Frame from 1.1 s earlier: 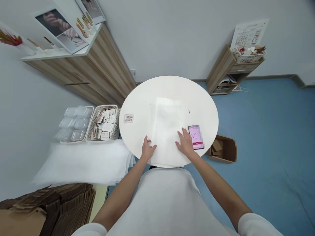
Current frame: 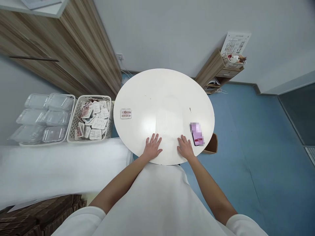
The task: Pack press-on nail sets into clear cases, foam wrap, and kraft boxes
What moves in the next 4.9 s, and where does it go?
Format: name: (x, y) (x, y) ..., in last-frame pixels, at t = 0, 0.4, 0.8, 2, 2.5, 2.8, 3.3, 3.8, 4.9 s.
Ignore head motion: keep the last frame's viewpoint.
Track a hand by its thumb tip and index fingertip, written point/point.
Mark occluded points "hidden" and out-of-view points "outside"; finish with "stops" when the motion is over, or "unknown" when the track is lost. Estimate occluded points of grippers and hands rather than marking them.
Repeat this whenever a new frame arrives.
clear case of press-on nails: (126, 113) (126, 113) (126, 113) (168, 136) (172, 143) (172, 143) (172, 143) (174, 146) (174, 144)
left hand: (162, 150)/(163, 139) (158, 145)/(157, 134) (123, 118)/(116, 114) (162, 138)/(163, 136) (167, 146)/(165, 143) (166, 159)/(165, 152) (167, 160)/(167, 155) (168, 152)/(168, 153) (170, 152)/(173, 145)
right hand: (180, 147)/(178, 140) (175, 142)/(174, 135) (141, 123)/(140, 116) (177, 143)/(174, 136) (179, 152)/(175, 144) (177, 159)/(176, 155) (179, 154)/(178, 155) (182, 152)/(181, 152) (181, 147)/(178, 143)

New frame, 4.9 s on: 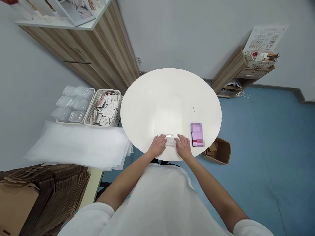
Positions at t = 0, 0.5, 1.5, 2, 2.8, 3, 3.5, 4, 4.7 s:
left hand: (164, 147)/(168, 141) (165, 148)/(168, 142) (165, 142)/(166, 137) (166, 146)/(167, 139) (166, 141)/(166, 137) (164, 134)/(164, 131) (164, 134)/(165, 127) (166, 136)/(168, 129) (169, 145)/(172, 135)
right hand: (176, 144)/(173, 140) (169, 148)/(168, 142) (171, 140)/(170, 138) (169, 145)/(170, 141) (170, 141)/(170, 138) (171, 132)/(172, 130) (171, 136)/(171, 132) (170, 137)/(171, 131) (176, 130)/(181, 128)

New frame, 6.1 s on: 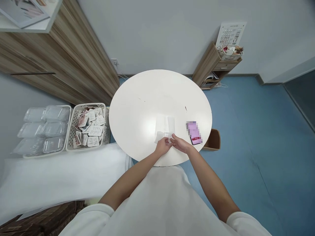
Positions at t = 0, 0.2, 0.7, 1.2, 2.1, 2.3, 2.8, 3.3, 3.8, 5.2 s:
white foam wrap sheet: (165, 130) (165, 130) (164, 130) (165, 132) (166, 131) (165, 132) (165, 133) (169, 142) (166, 137) (165, 137)
left hand: (172, 144)/(169, 140) (169, 143)/(169, 141) (165, 142)/(163, 139) (158, 139)/(150, 140) (170, 148)/(171, 141) (173, 151)/(172, 142) (170, 149)/(169, 137) (170, 156)/(171, 144) (166, 145)/(164, 141) (163, 140)/(157, 137)
right hand: (173, 136)/(169, 138) (174, 137)/(171, 135) (172, 144)/(168, 138) (172, 143)/(168, 138) (172, 142)/(168, 140) (169, 138)/(169, 140) (171, 140)/(169, 136) (176, 149)/(168, 143) (172, 144)/(169, 142) (171, 138)/(173, 133)

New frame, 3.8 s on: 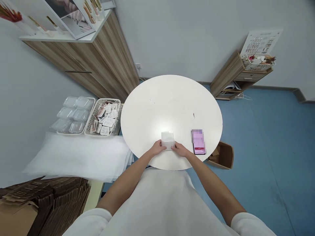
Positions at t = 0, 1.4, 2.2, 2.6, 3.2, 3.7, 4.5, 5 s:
white foam wrap sheet: (168, 140) (167, 140) (167, 141) (166, 138) (137, 127) (130, 117) stops
left hand: (166, 148)/(166, 143) (164, 143)/(159, 139) (165, 144)/(164, 142) (163, 140)/(161, 137) (132, 127)/(131, 126) (127, 120)/(125, 116) (128, 140)/(121, 133) (135, 153)/(137, 149)
right hand: (172, 148)/(170, 146) (173, 143)/(176, 138) (174, 142)/(172, 141) (172, 139)/(171, 139) (141, 126)/(142, 125) (133, 117)/(135, 117) (148, 140)/(150, 138) (156, 147)/(156, 149)

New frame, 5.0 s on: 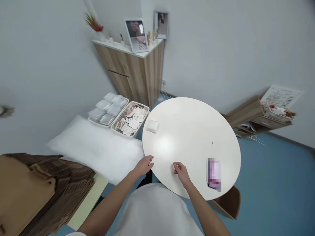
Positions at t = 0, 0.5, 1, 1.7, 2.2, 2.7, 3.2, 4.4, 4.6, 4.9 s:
kraft cardboard mailer box: (22, 189) (22, 189) (22, 189) (4, 201) (43, 186) (101, 167) (161, 169) (182, 157) stops
left hand: (153, 163)/(154, 159) (128, 187)/(127, 178) outside outside outside (60, 176)/(70, 169) (147, 162)/(148, 156) (168, 149)/(165, 140) (163, 159)/(157, 150) (166, 166)/(159, 154)
right hand: (175, 164)/(173, 165) (150, 168)/(149, 167) (64, 197)/(60, 188) (4, 196)/(13, 191) (51, 177)/(58, 174) (127, 180)/(131, 179) (187, 187)/(186, 179) (200, 179)/(204, 173) (198, 169)/(200, 162) (191, 159)/(194, 152)

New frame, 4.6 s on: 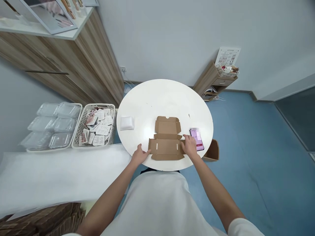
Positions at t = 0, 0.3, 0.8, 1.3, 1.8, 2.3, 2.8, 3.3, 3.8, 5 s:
left hand: (150, 150)/(141, 145) (155, 155)/(144, 148) (154, 154)/(146, 147) (153, 153)/(149, 149) (151, 153)/(149, 150) (151, 151)/(149, 146) (157, 154)/(152, 146) (153, 146)/(152, 146) (154, 147)/(153, 145) (162, 157)/(163, 139)
right hand: (184, 143)/(183, 137) (176, 138)/(176, 131) (174, 142)/(174, 133) (170, 158)/(168, 137) (171, 154)/(169, 136) (170, 154)/(169, 137) unknown

